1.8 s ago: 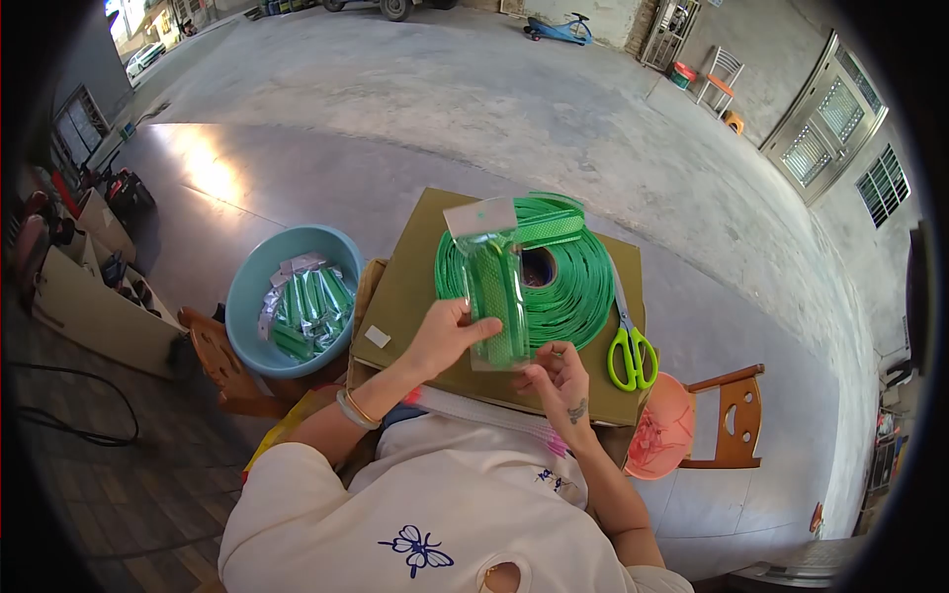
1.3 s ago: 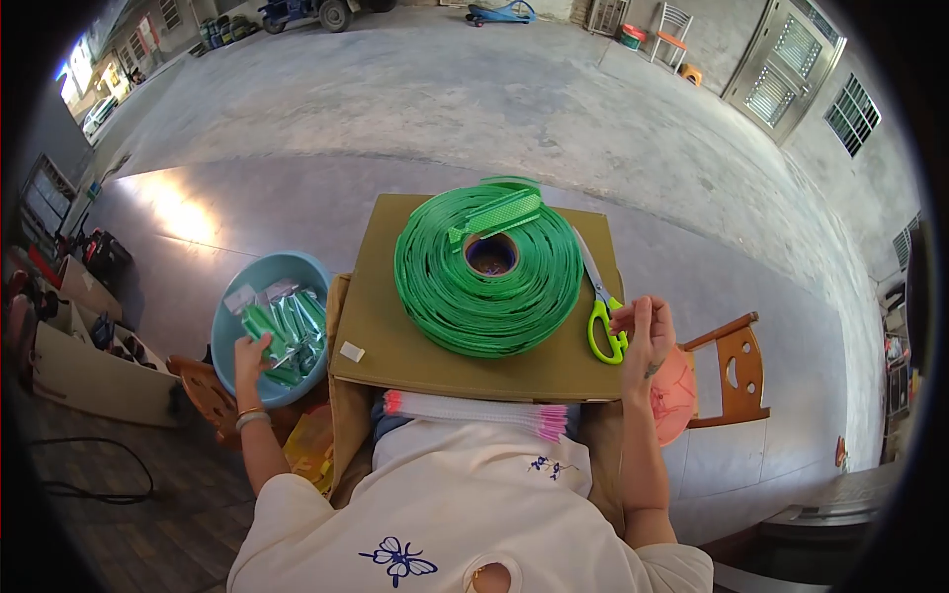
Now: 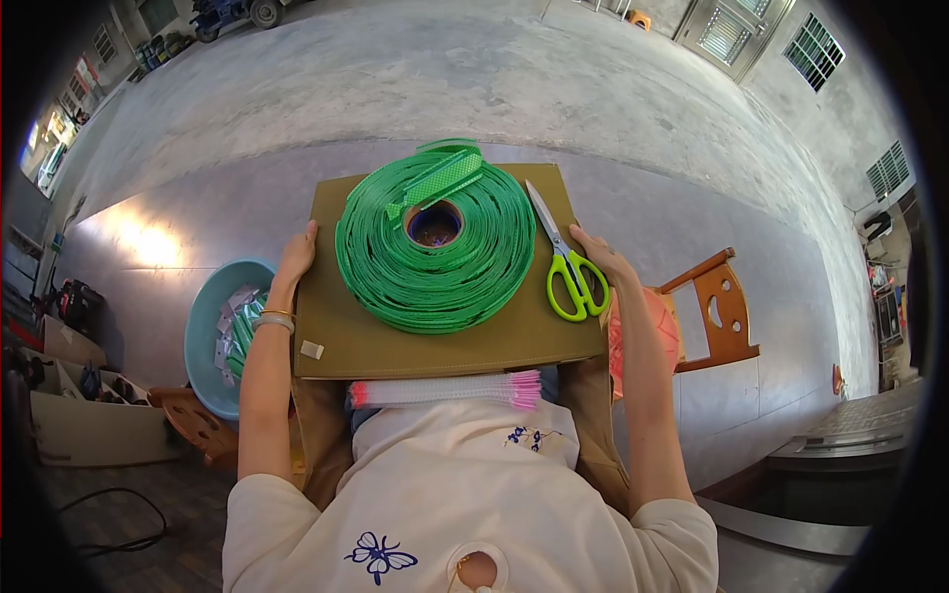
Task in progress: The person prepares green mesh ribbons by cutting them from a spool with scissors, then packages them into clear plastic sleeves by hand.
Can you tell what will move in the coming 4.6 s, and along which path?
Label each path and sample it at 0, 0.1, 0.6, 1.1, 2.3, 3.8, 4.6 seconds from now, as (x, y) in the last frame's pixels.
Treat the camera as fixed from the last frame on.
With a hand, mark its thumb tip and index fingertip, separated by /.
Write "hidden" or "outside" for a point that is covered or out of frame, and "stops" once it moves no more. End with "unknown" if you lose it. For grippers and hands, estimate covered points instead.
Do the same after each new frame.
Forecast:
green mesh ribbon length: hidden hidden hidden hidden hidden (295, 281) (311, 378)
left hand: (312, 220)/(310, 243) (311, 219)/(310, 244) (402, 400)/(419, 362) (406, 407)/(409, 396) (393, 368)/(383, 320) (380, 345)/(363, 324) (364, 364)/(350, 325)
right hand: (573, 227)/(567, 253) (572, 228)/(568, 253) (602, 211)/(605, 218) (521, 397)/(519, 392) (568, 347)/(577, 306) (557, 287)/(587, 273) (561, 284)/(588, 274)

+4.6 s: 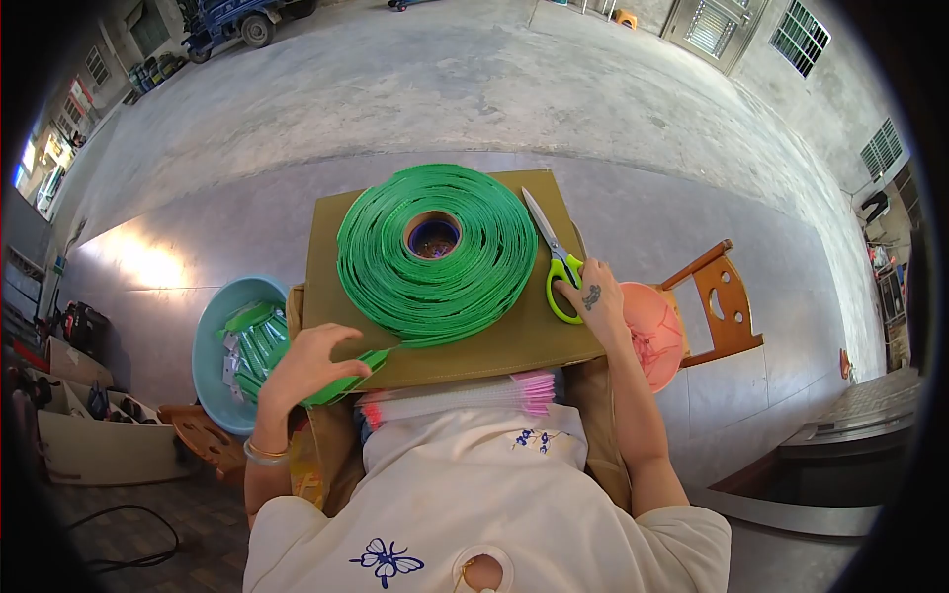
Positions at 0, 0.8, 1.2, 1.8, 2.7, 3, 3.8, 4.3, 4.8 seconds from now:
lime-green scissors: (560, 256) (560, 256) (560, 256) (560, 256) (581, 276) (537, 320) (519, 302) (520, 304) (549, 273)
green mesh ribbon length: (319, 388) (334, 362) (335, 358) (320, 387) (371, 336) (373, 334) (383, 345) (383, 347) (375, 344)
left hand: (370, 373)/(356, 335) (367, 370)/(352, 345) (464, 372)/(451, 361) (349, 372)/(338, 346) (439, 207)/(439, 221) (422, 202)/(430, 212) (461, 233)/(468, 240) (461, 232)/(467, 240) (454, 234)/(459, 243)
right hand: (560, 286)/(586, 274) (560, 282)/(586, 274) (560, 280)/(585, 274) (560, 281)/(586, 273) (625, 312)/(562, 336) (587, 331)/(544, 377) (537, 320)/(522, 352) (537, 323)/(525, 352) (546, 300)/(551, 316)

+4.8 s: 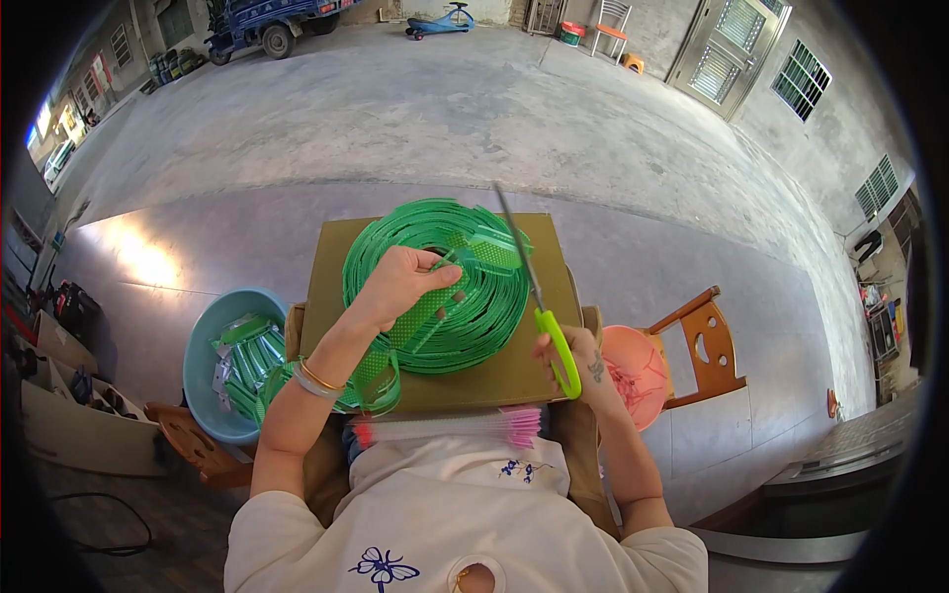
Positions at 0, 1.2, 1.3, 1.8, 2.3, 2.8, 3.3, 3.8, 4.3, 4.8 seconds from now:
green mesh ribbon length: (375, 368) (417, 307) (417, 304) (419, 295) (490, 269) (486, 230) (462, 232) (521, 254) (486, 258) (463, 241)
left hand: (458, 271)/(461, 280) (519, 253)/(528, 234) (516, 238)/(525, 219) (507, 235)/(510, 225) (406, 345)/(422, 335) (449, 249)/(460, 237) (505, 180)/(501, 181) (402, 333)/(403, 335) (524, 225)/(530, 223) (507, 162)/(511, 175)
right hand: (539, 338)/(542, 354) (586, 188)/(569, 188) (537, 220)/(520, 217) (494, 252)/(464, 225) (631, 178)/(610, 160) (568, 176)/(537, 169) (463, 196)/(428, 199) (643, 185)/(635, 176) (557, 194)/(506, 187) (453, 208)/(431, 212)

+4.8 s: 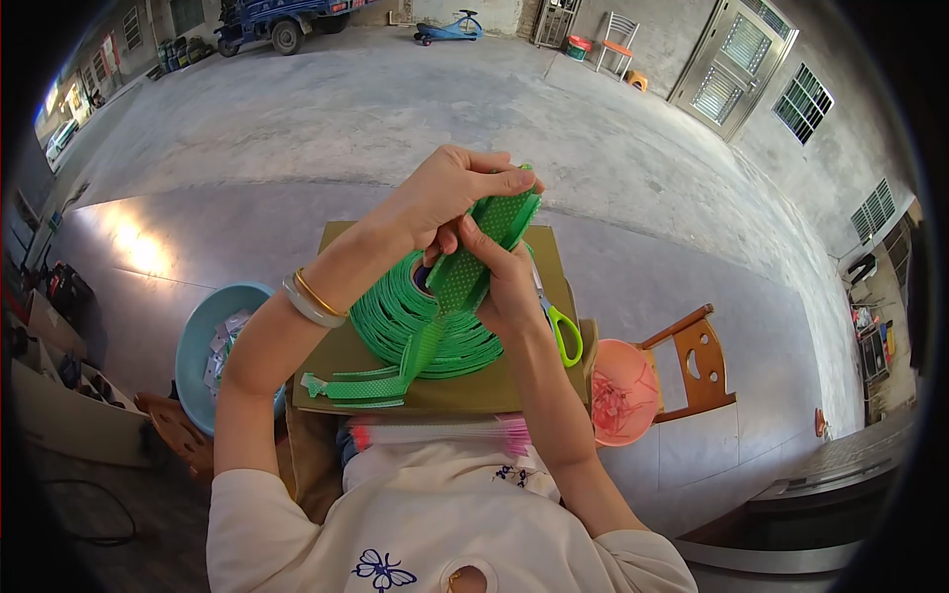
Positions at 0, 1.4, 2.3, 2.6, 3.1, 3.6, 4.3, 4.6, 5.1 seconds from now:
green mesh ribbon length: (479, 249) (458, 332) (455, 335) (446, 308) (445, 348) (491, 299) (479, 322) (486, 314) (511, 288)
left hand: (527, 175)/(527, 188) (471, 277)/(474, 262) (449, 297)/(450, 286) (427, 256)/(436, 268) (437, 306)/(456, 275) (429, 277)/(451, 257) (448, 360)/(472, 352) (456, 339)/(458, 333) (461, 339)/(455, 328)
right hand: (472, 216)/(448, 218) (519, 283)/(417, 304) (437, 359)/(415, 351) (467, 326)/(466, 290) (463, 312)/(453, 299) (488, 288)/(459, 292) (485, 295)/(445, 293) (497, 283)/(455, 277) (507, 284)/(483, 275)

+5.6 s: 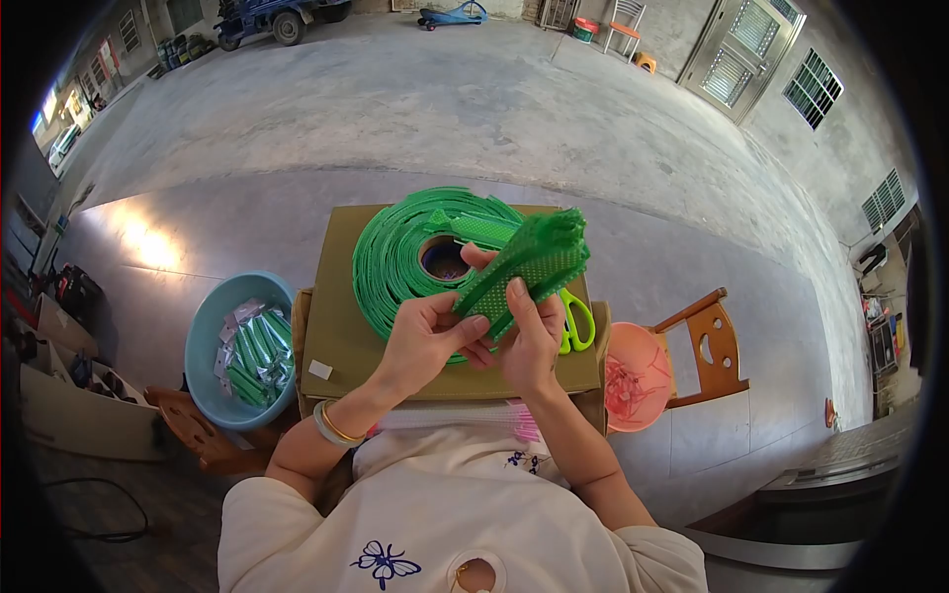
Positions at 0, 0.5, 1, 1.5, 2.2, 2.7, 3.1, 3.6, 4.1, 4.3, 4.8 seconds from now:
green mesh ribbon length: (520, 273) (460, 291) (526, 260) (512, 258) (482, 296) (519, 266) (443, 324) (453, 329) (462, 309) (458, 307) (433, 290)
clear plastic sleeve with white header: hidden hidden hidden hidden (448, 263) (471, 248) (401, 264) (398, 266) (424, 258) (421, 259) (416, 264)
left hand: (484, 325)/(491, 306) (441, 279)/(439, 234) (462, 405)/(462, 395) (458, 423)/(454, 419) (425, 266)/(428, 248) (428, 313)/(448, 283) (395, 273)/(394, 246) (419, 307)/(444, 266) (427, 313)/(454, 293) (420, 306)/(445, 290) (420, 310)/(445, 289)
right hand: (518, 273)/(490, 259) (474, 311)/(469, 293) (524, 267)/(507, 286) (510, 273)/(495, 288) (485, 297)/(470, 310) (518, 259)/(496, 264) (448, 329)/(446, 350) (443, 316)/(433, 334) (441, 307)/(440, 328) (443, 307)/(435, 325) (456, 308)/(440, 324)

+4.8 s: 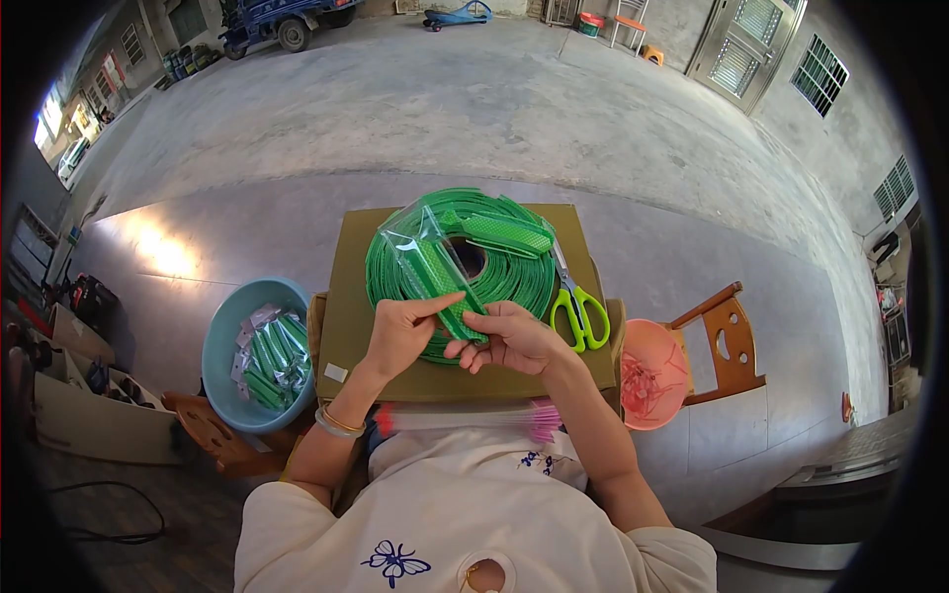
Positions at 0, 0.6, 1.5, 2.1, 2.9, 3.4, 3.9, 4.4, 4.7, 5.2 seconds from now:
green mesh ribbon length: (445, 292) (437, 284) (411, 269) (416, 275) (456, 292) stops
clear plastic sleeve with white header: (427, 267) (423, 265) (404, 265) (410, 266) (455, 286) stops
left hand: (433, 312)/(457, 291) (440, 316)/(460, 289) (449, 321)/(429, 261) (413, 277)/(410, 253) (464, 364)/(474, 365) (456, 358)/(467, 361) (432, 354)/(442, 360) (415, 344)/(424, 339) stops
right hand: (468, 310)/(452, 326) (473, 328)/(465, 301) (429, 319)/(437, 270) (475, 298)/(488, 278) (480, 376)/(484, 364) (575, 324)/(580, 319) (617, 351)/(617, 350) (630, 348)/(633, 346) (602, 361)/(601, 359) (661, 339)/(653, 342)

